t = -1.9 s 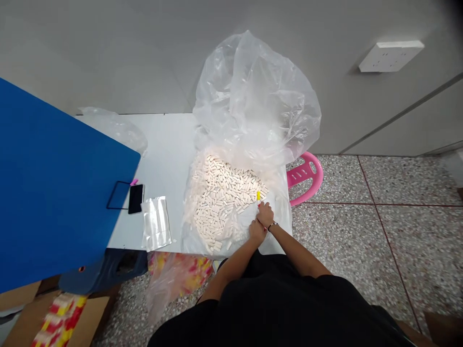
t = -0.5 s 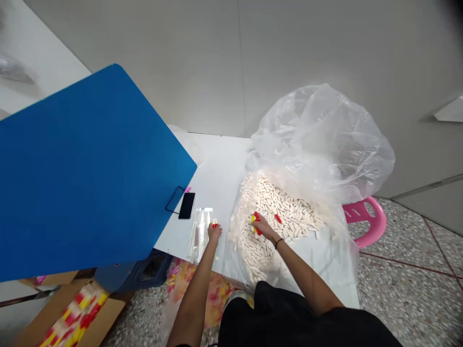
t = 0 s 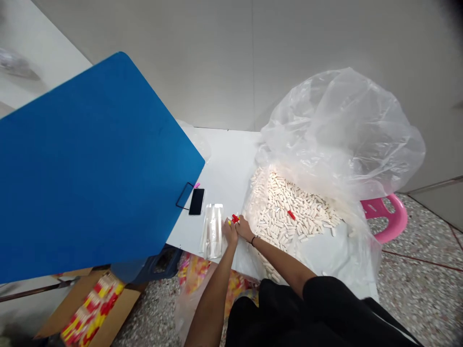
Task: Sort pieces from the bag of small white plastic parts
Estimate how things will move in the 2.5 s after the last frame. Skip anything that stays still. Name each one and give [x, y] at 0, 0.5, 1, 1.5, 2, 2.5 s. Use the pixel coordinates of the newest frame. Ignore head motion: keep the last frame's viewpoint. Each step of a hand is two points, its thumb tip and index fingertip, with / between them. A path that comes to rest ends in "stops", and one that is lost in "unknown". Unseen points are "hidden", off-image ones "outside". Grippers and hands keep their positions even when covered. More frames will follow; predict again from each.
clear plastic bag of small white parts: [300, 220] [300, 220] [300, 220] [300, 220] [300, 220] [306, 211]
single red plastic piece: [292, 215] [286, 212] [295, 216] [242, 219] [234, 215] [234, 215]
left hand: [233, 221]/[229, 218] [238, 224]/[228, 219] [235, 260]/[231, 254] [241, 266]/[233, 264] unknown
right hand: [237, 224]/[237, 219] [289, 219]/[286, 214] [297, 217]/[296, 216] [240, 220]/[244, 220] [358, 263]/[371, 262] [365, 228]/[370, 234]

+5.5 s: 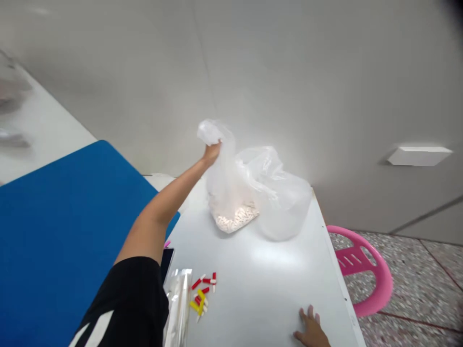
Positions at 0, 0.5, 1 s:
clear plastic bag of small white parts: hidden [238, 223] [242, 231]
right hand: [297, 336]/[300, 313] [297, 259]/[295, 258] [260, 244]/[267, 229]

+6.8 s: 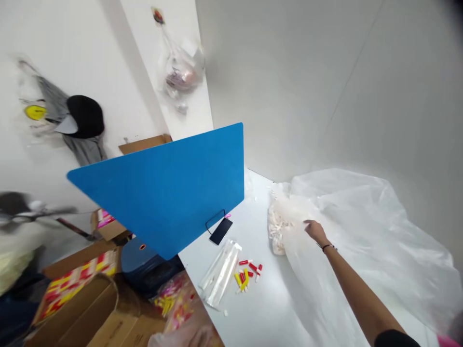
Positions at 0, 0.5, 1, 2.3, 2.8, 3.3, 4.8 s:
clear plastic bag of small white parts: [298, 236] [297, 236] [295, 228] [295, 224] [301, 217] [302, 247] [284, 227]
handful of small white plastic parts: hidden [278, 191] [278, 191] [278, 191] [278, 191] [278, 191] [290, 185]
right hand: [305, 230]/[302, 224] [306, 271]/[308, 276] [302, 243]/[301, 236] [315, 193]/[313, 195] [359, 189]/[360, 191] [349, 219]/[348, 220] [290, 183]/[289, 188]

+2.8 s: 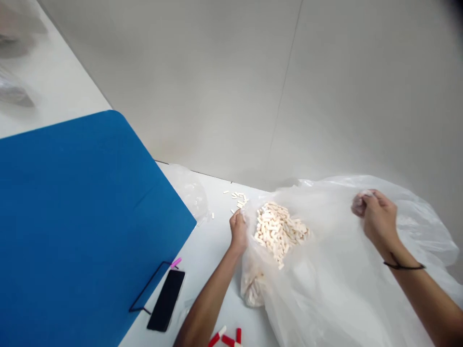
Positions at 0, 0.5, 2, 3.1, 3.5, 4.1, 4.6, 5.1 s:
clear plastic bag of small white parts: [284, 249] [294, 289] [270, 267] stops
handful of small white plastic parts: [241, 200] [241, 200] [257, 199] hidden hidden hidden hidden hidden
left hand: [243, 214]/[242, 219] [278, 269]/[276, 276] [228, 252]/[224, 246] [225, 257]/[224, 249] stops
right hand: [359, 198]/[362, 202] [344, 236]/[341, 234] [256, 194]/[256, 202] [220, 218]/[218, 219] [214, 225]/[212, 225] [217, 221]/[216, 220] [224, 207]/[225, 204] [230, 207]/[233, 197]

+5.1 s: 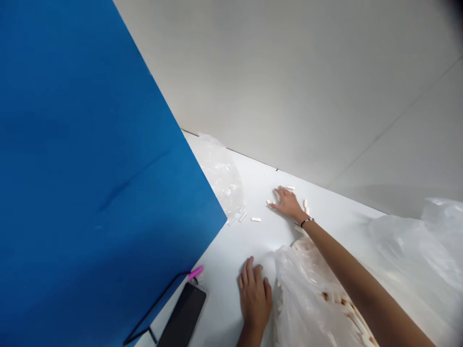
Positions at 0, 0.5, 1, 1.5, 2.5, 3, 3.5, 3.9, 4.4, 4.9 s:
clear plastic bag of small white parts: [329, 301] [329, 301] [329, 301] [329, 301] [329, 301] [329, 301] [329, 301] [329, 301] [329, 301] outside
handful of small white plastic parts: [279, 198] [276, 200] [374, 333] hidden hidden hidden hidden hidden hidden hidden
handful of small white plastic parts: [306, 207] [306, 207] [306, 207] [300, 216] [289, 198] [365, 262] hidden hidden hidden hidden
small white plastic part: [255, 219] [255, 219] [255, 219] [255, 219] [255, 219] [255, 219] [255, 219] [254, 215] [391, 274] hidden
left hand: [261, 279]/[262, 268] [261, 277]/[262, 267] [262, 275]/[262, 265] [262, 277]/[263, 267] [260, 275]/[261, 265] [262, 274]/[262, 265] [261, 275]/[262, 265] [263, 278]/[264, 267] [272, 283]/[268, 271] outside
right hand: [271, 203]/[276, 190] [270, 207]/[269, 207] [376, 346]/outside [289, 225]/[299, 199] [289, 199]/[289, 198] [350, 265]/[363, 279] [307, 213]/[298, 208] [261, 218]/[256, 217] [382, 273]/[371, 256] unknown

